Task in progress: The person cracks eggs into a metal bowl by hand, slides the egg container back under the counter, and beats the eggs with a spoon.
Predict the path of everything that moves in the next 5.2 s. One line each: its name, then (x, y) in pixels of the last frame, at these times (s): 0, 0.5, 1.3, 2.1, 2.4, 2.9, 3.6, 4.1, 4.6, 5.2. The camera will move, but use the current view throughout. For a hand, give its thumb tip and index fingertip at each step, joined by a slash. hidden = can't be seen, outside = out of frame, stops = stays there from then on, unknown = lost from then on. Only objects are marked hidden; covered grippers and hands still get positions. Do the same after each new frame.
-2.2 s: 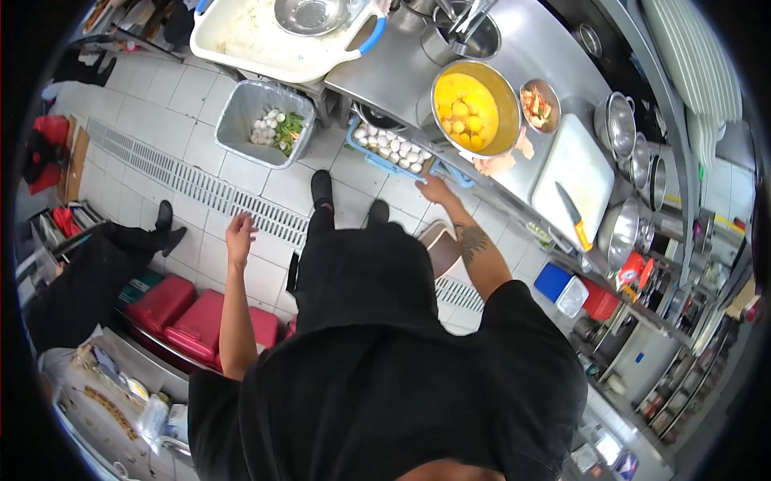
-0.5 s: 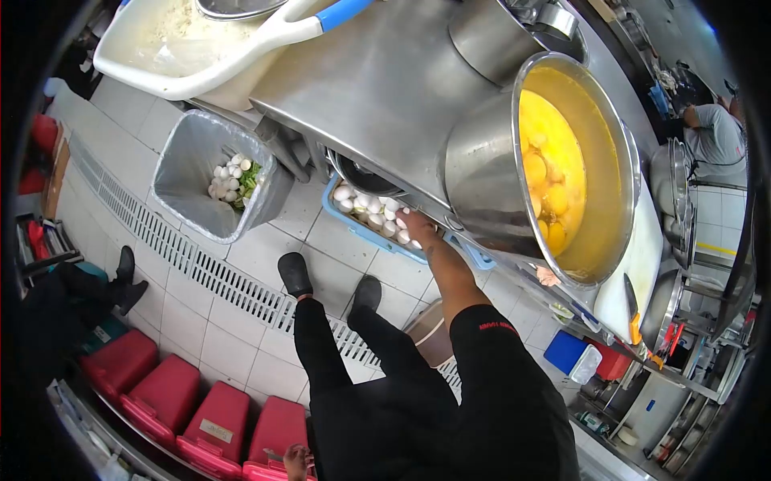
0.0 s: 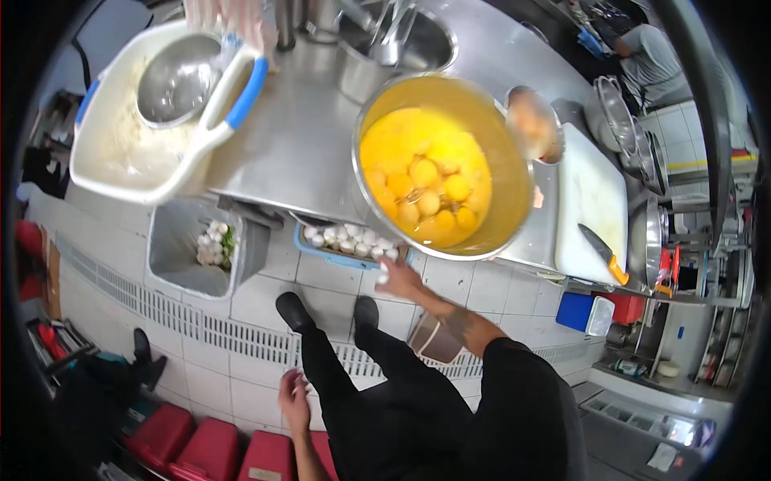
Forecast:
white egg: hidden hidden (549, 233) (501, 141) (550, 118) (51, 317) hidden hidden hidden hidden
white egg: hidden hidden hidden hidden hidden hidden (552, 247) (515, 157) (502, 159) (512, 166)
left hand: (301, 381)/(301, 373) (315, 345)/(348, 347) (425, 275)/(428, 293) (499, 186)/(478, 125) (538, 171)/(537, 94) unknown
right hand: (377, 290)/(379, 262) (359, 435)/(358, 393) (536, 244)/(555, 197) (516, 146)/(479, 142) (558, 147)/(555, 88) (69, 301)/(62, 194) (543, 258)/(564, 212) (531, 134)/(503, 148) (512, 138)/(490, 151) (523, 143)/(493, 161)

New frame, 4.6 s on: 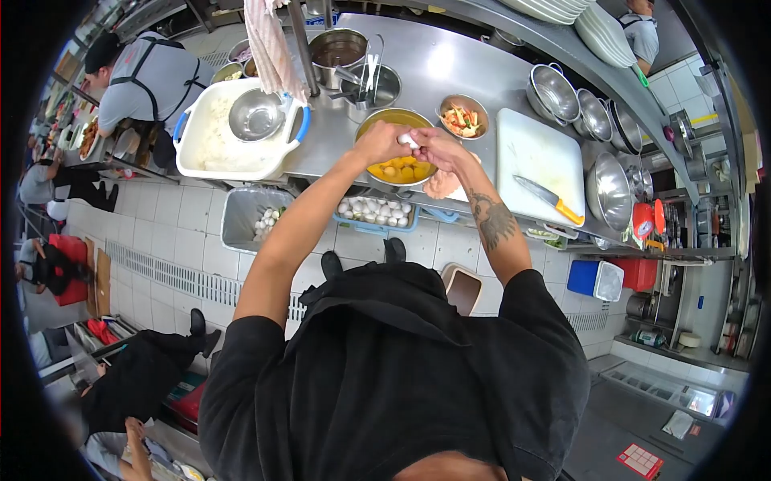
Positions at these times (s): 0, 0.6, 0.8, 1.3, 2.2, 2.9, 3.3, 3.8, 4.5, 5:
white egg: (408, 141) (412, 142) (413, 140) (412, 142) (395, 127) hidden hidden hidden hidden hidden
white egg: hidden hidden hidden hidden hidden hidden hidden (437, 164) (421, 135) (413, 125)
left hand: (409, 149)/(412, 133) (407, 149)/(407, 135) (410, 149)/(413, 135) (409, 150)/(414, 137) (373, 140)/(378, 128) (221, 199)/(219, 189) (288, 186)/(284, 184) (375, 170)/(374, 176) (414, 139)/(421, 121) (413, 128)/(414, 116)
right hand: (411, 131)/(405, 138) (412, 133)/(406, 142) (415, 131)/(408, 140) (416, 133)/(407, 143) (378, 135)/(378, 127) (260, 207)/(271, 207) (292, 234)/(289, 213) (431, 169)/(441, 147) (429, 119)/(417, 127) (421, 125)/(416, 125)

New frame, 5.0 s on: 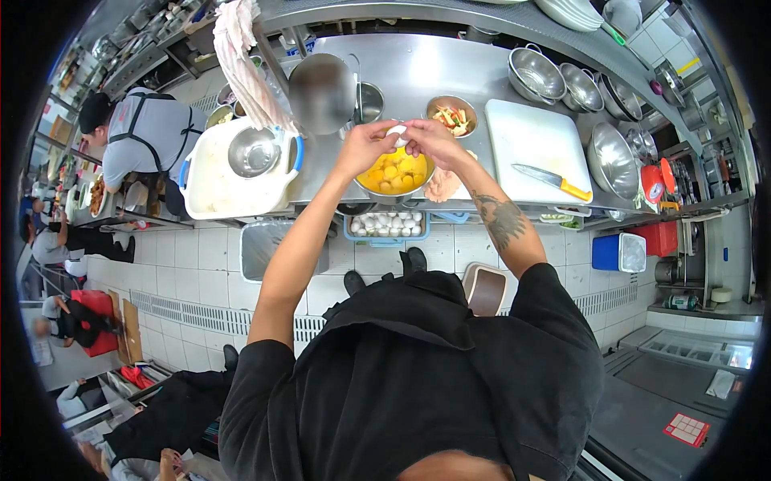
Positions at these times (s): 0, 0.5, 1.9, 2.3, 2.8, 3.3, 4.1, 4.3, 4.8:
white egg: (398, 135) (399, 142) (393, 132) (316, 154) (251, 261) hidden hidden hidden hidden
left hand: (397, 138)/(397, 126) (402, 144)/(402, 133) (377, 146)/(394, 128) (310, 176)/(307, 151) (242, 285)/(225, 264) (309, 344)/(299, 335) (395, 393)/(390, 390) (394, 398)/(391, 396) (383, 391)/(380, 391)
right hand: (405, 133)/(400, 135) (401, 135)/(400, 144) (403, 142)/(393, 126) (316, 165)/(306, 149) (257, 259)/(254, 237) (401, 253)/(405, 246) (399, 225)/(402, 214) (402, 225)/(401, 211) (401, 230)/(393, 218)

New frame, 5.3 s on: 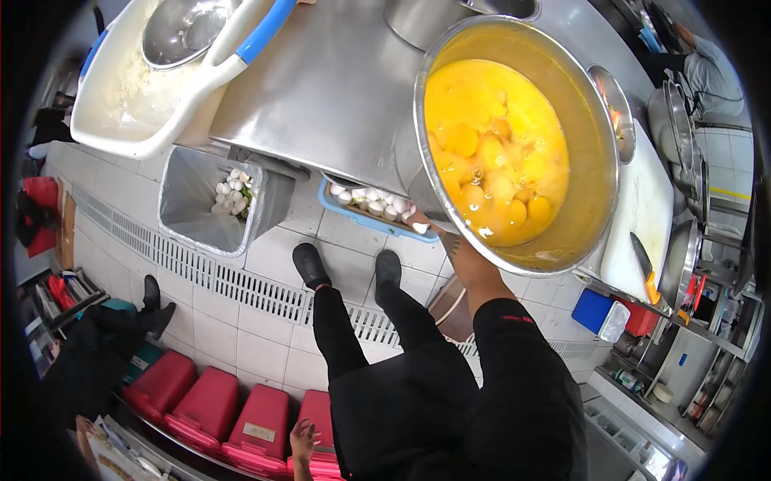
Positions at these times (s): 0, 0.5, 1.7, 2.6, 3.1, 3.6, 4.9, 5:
white egg: hidden hidden (476, 470) (645, 209) (622, 157) (604, 145) hidden hidden
white egg: hidden hidden hidden hidden hidden hidden (703, 307) (645, 288)
white egg: hidden hidden hidden hidden hidden hidden (390, 343) (446, 305)
left hand: (312, 425)/(309, 420) (294, 415)/(289, 409) (228, 367)/(264, 344) (651, 300)/(617, 238) (633, 208)/(592, 132) (582, 177)/(582, 116) (689, 282)/(591, 149) (656, 266)/(589, 177)
right hand: (412, 216)/(416, 188) (422, 209)/(430, 193) (525, 452)/(477, 442) (670, 194)/(640, 189) (637, 137)/(607, 156) (619, 168)/(599, 131) (667, 332)/(720, 283) (632, 295)/(671, 255)

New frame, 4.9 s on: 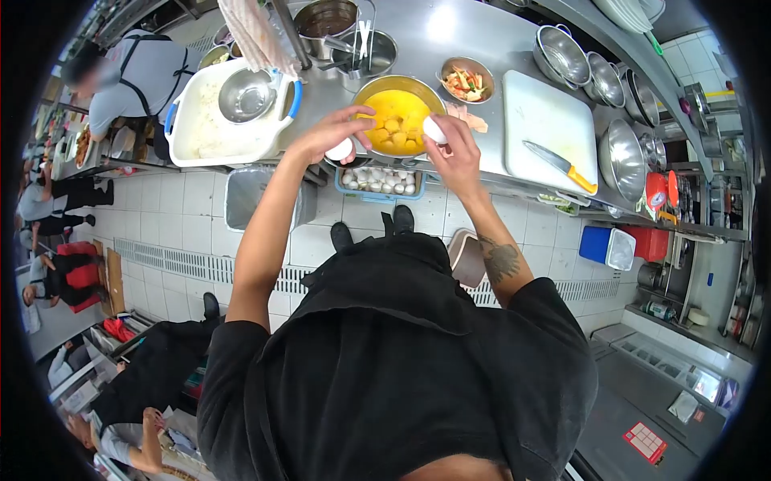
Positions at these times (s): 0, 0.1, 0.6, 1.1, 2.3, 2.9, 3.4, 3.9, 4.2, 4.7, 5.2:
white egg: (435, 130) (432, 140) (409, 109) (414, 94) hidden hidden hidden hidden hidden hidden hidden
white egg: (340, 149) (350, 148) hidden hidden (437, 133) (412, 108) (402, 106) (320, 118) (226, 199) hidden hidden
left hand: (374, 125)/(374, 116) (384, 127)/(383, 120) (409, 119)/(417, 98) (400, 112)/(408, 87) (383, 143)/(379, 129) (409, 121)/(411, 98) (396, 115)/(401, 96) (312, 141)/(308, 118) (234, 214)/(215, 197) (296, 326)/(292, 325) (343, 366)/(342, 365)
right hand: (423, 143)/(427, 120) (431, 145)/(433, 125) (417, 100)/(407, 108) (401, 98)/(406, 80) (422, 142)/(433, 121) (422, 91)/(410, 109) (411, 92)/(408, 97) (318, 119)/(311, 108) (231, 188)/(235, 172) (434, 202)/(430, 207) (454, 176)/(451, 175)

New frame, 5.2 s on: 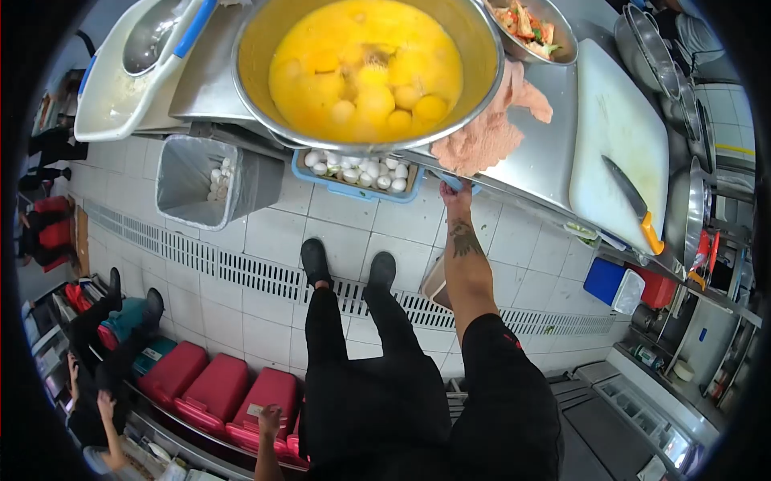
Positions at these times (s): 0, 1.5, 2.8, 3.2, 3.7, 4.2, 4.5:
light blue plastic lid: (453, 183) (364, 179) (356, 170) (359, 164) stops
brown and beige plastic stool: (437, 284) (437, 284) (437, 284) (437, 284) (451, 277) (438, 276) (348, 274)
left hand: (279, 409)/(278, 405) (248, 393)/(252, 393) (252, 384)/(255, 382) (272, 398)/(271, 395) (297, 378)/(291, 378) (286, 388)/(284, 385) (240, 367)/(241, 362)
right hand: (465, 178)/(460, 175) (372, 195)/(385, 205) (376, 186)/(369, 198) (443, 299)/(439, 305) (447, 303)/(444, 304) (454, 317)/(460, 315) (402, 320)/(408, 309)

